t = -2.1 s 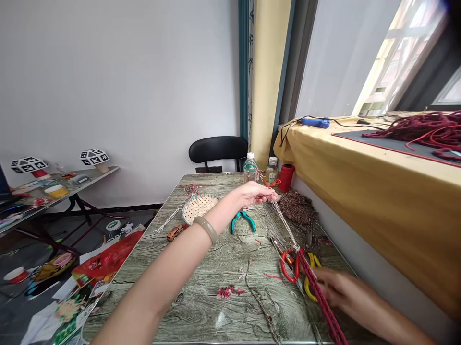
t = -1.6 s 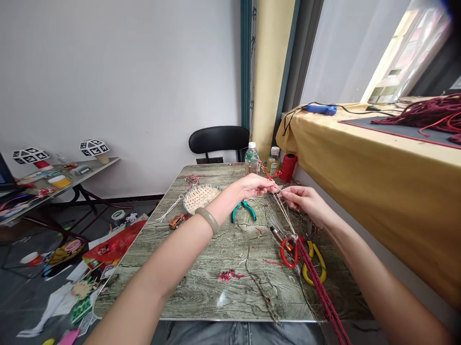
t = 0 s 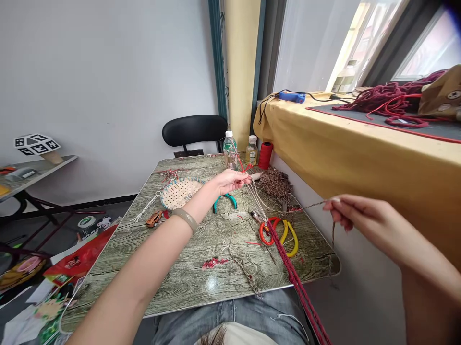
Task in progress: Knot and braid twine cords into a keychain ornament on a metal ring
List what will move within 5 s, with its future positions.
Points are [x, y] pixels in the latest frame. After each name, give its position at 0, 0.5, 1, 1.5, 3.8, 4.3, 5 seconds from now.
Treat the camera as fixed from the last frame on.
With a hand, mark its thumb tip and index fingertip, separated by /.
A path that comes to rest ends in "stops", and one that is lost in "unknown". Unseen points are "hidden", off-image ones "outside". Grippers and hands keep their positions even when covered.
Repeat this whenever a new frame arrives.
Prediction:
length of speckled twine: [311, 205] [309, 168] [254, 176] [264, 174] hidden [314, 124] [301, 127]
left hand: [249, 172]/[252, 174] [250, 171]/[253, 173] [249, 172]/[249, 176] [246, 173]/[248, 176] [251, 169]/[249, 169] [322, 128]/[327, 128] [311, 130]/[314, 140]
right hand: [333, 202]/[328, 214] [326, 165]/[325, 164] [253, 176]/[255, 182] [275, 176]/[276, 182] unknown

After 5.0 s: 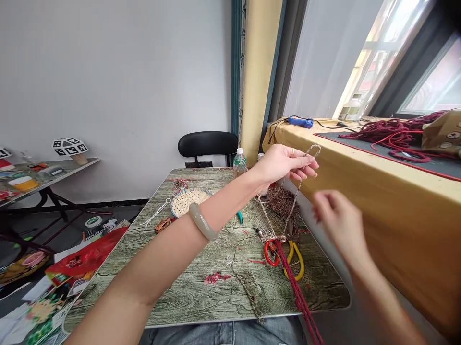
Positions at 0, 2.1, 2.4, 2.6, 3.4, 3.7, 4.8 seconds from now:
red and yellow scissors: [282, 255] hidden [334, 278] [318, 247] [342, 260] [360, 249] [220, 250]
bundle of brown speckled twine: [281, 201] hidden [279, 260] stops
length of speckled twine: [308, 156] [297, 191] [297, 192] [288, 188] [307, 202] [313, 221] [305, 229]
left hand: [318, 160]/[321, 169] [301, 195]/[303, 205] [301, 197]/[303, 205] [292, 192]/[294, 201] [306, 205]/[310, 213] [311, 219]/[314, 227] [222, 236]/[226, 245]

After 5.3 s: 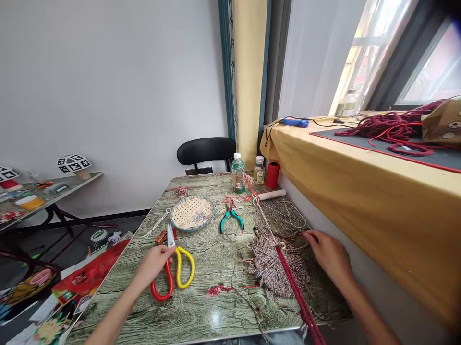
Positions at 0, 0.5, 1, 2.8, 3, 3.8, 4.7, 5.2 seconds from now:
bundle of brown speckled twine: [277, 266] [277, 266] [277, 266] [283, 193] [278, 198] stops
length of speckled twine: [301, 233] [249, 153] [241, 192] [261, 239] [266, 243] [298, 220] [94, 276] [116, 290]
length of speckled twine: [249, 305] [249, 305] [249, 305] [249, 305] [249, 305] [249, 305] [249, 305] [264, 270]
left hand: [181, 247]/[172, 257] [248, 190]/[249, 165] [223, 195]/[227, 195] [258, 238]/[257, 234] [265, 240]/[265, 236] [293, 210]/[303, 202] [38, 245]/[34, 251] [102, 218]/[102, 221]
right hand: [304, 232]/[304, 235] [254, 151]/[248, 161] [259, 164]/[257, 165] [293, 194]/[293, 192] [294, 213]/[294, 210] [276, 162]/[281, 174] [300, 234]/[304, 236] unknown

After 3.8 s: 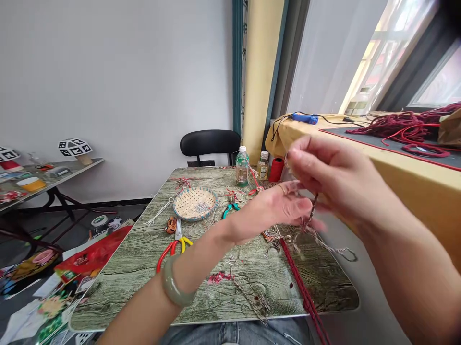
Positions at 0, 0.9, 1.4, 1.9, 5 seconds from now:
length of speckled twine: [311, 213] [97, 260] [118, 274] [146, 268] [146, 268]
length of speckled twine: [245, 295] [245, 295] [263, 263] [277, 239] [316, 233]
left hand: [309, 202]/[318, 195] [43, 225]/[40, 231] [106, 203]/[108, 205] [255, 219]/[253, 206] [172, 211]/[173, 207]
right hand: [294, 153]/[297, 166] [304, 229]/[307, 231] unknown

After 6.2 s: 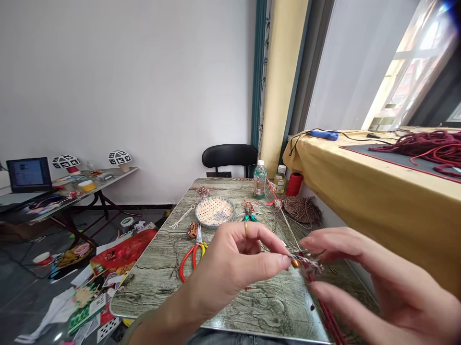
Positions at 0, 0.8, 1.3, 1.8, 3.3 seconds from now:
length of speckled twine: [306, 262] [281, 203] [232, 249] [254, 232] [304, 295]
left hand: [293, 261]/[286, 261] [218, 208]/[218, 221] [205, 193]/[205, 198] [184, 195]/[188, 198] [284, 284]/[277, 283]

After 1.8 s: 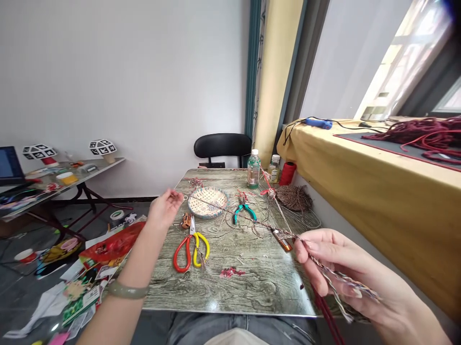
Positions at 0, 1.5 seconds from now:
length of speckled twine: [249, 218] [302, 278]
left hand: [175, 184]/[179, 186] [282, 268]/[274, 268]
right hand: [298, 244]/[299, 266] [300, 292]/[304, 287]

